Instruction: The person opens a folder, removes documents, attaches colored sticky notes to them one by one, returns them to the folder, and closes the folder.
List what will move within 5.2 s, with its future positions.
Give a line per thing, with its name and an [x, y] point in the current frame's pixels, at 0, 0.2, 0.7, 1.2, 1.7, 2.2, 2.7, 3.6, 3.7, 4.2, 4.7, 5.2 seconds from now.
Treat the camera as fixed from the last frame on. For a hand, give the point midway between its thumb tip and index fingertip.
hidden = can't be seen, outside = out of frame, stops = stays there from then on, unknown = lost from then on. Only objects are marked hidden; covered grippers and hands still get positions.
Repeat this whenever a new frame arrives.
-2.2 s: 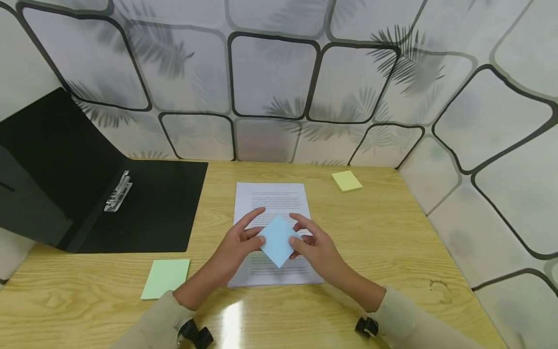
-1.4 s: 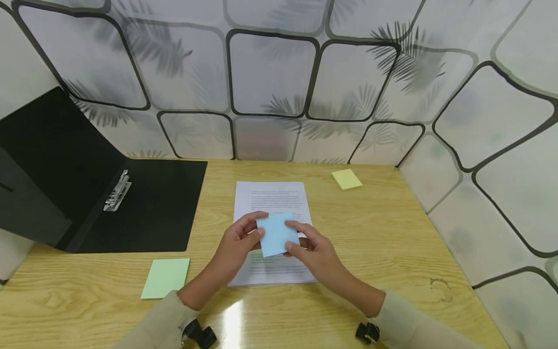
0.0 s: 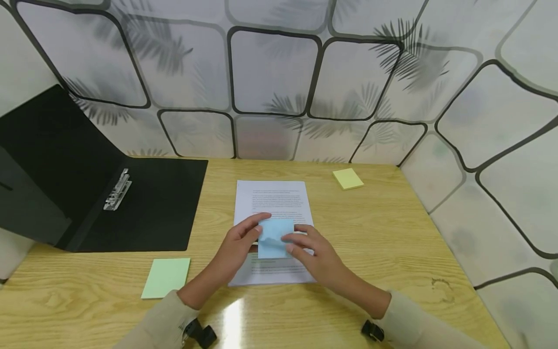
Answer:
blue sticky note pad: [276, 240] [277, 246] [276, 252] [277, 251] [278, 251] [280, 249] [248, 253] [107, 280] stops
single blue sticky note: [276, 233] [280, 235] [280, 239] [281, 231] [288, 228] [294, 224] [315, 202] [310, 212] [310, 212] [310, 215] [285, 231] [282, 237]
left hand: [267, 220] [271, 223] [276, 227] [275, 229] [274, 230] [273, 231] [238, 235] [99, 260] [100, 263] [128, 242] [267, 225] [271, 220]
right hand: [284, 243] [290, 242] [285, 242] [288, 239] [296, 229] [301, 220] [322, 201] [317, 211] [317, 212] [316, 214] [295, 232] [295, 235]

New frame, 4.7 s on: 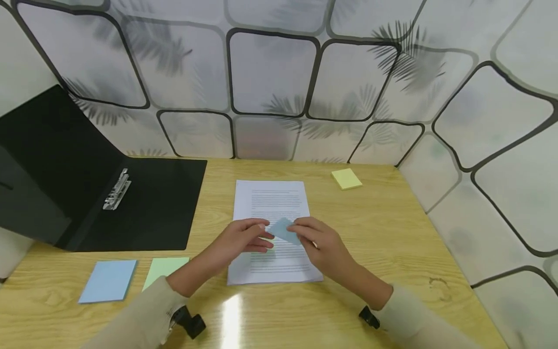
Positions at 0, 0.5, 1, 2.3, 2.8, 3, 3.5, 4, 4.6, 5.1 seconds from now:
single blue sticky note: [283, 231] [281, 237] [289, 218] [286, 219] [287, 217] [287, 216] [285, 222] stops
left hand: [266, 225] [270, 220] [276, 208] [278, 208] [275, 207] [275, 207] [278, 212] [280, 223] [274, 268] [272, 263]
right hand: [293, 232] [294, 235] [296, 209] [287, 204] [294, 203] [300, 203] [300, 209] unknown

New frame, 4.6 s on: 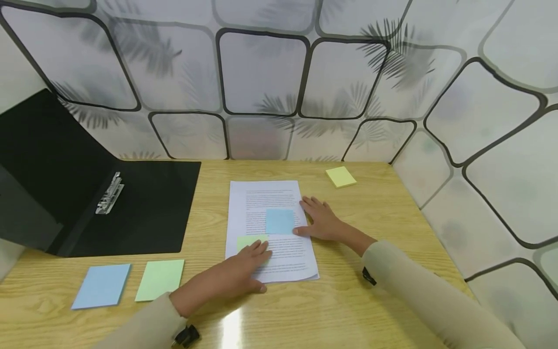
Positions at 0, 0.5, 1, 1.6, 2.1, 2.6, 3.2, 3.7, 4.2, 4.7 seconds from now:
white printed document page: [269, 231] [268, 230] [266, 225] [263, 221] [226, 197] [190, 188] [179, 197] stops
left hand: [269, 268] [266, 262] [259, 240] [248, 230] [188, 196] [138, 194] [132, 197] [237, 242] [234, 252] unknown

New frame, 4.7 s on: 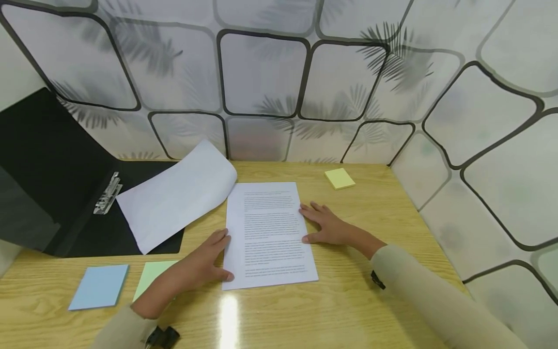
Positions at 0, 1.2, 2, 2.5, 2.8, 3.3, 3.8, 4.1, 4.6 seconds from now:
yellow sticky note pad: [340, 178] [336, 177] [289, 203] [266, 226] [269, 228] [272, 244] [272, 245] [266, 233] [265, 232]
right hand: [300, 223] [337, 176] [292, 202] [269, 226] [273, 222] [272, 223] [261, 215] [269, 224] [268, 235]

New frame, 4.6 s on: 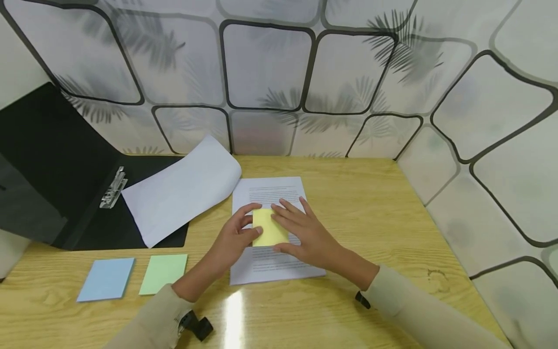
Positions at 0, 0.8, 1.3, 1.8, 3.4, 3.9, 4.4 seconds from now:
yellow sticky note pad: [269, 228] [272, 241] [274, 244] [275, 251] [85, 271] [67, 281] [46, 293]
single yellow sticky note: hidden [275, 228] [278, 226] [286, 228] [301, 214] [301, 218] [301, 223]
left hand: [261, 215] [267, 219] [269, 223] [270, 229] [73, 249] unknown
right hand: [273, 231] [276, 224] [282, 225] [289, 224] [307, 210] [306, 214] [305, 218]

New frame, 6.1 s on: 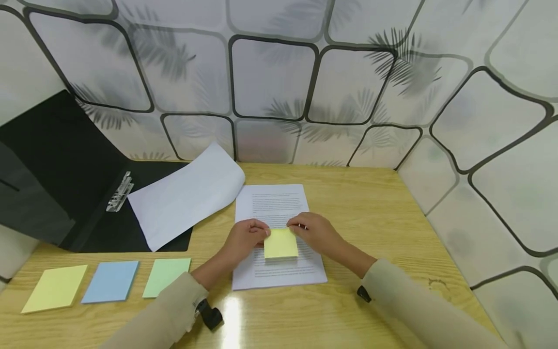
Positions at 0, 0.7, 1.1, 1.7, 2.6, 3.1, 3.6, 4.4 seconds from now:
left hand: [270, 231] [267, 235] [269, 232] [266, 231] [160, 201] [141, 207] [148, 215] [143, 202]
right hand: [288, 227] [287, 230] [285, 228] [288, 228] [309, 225] unknown

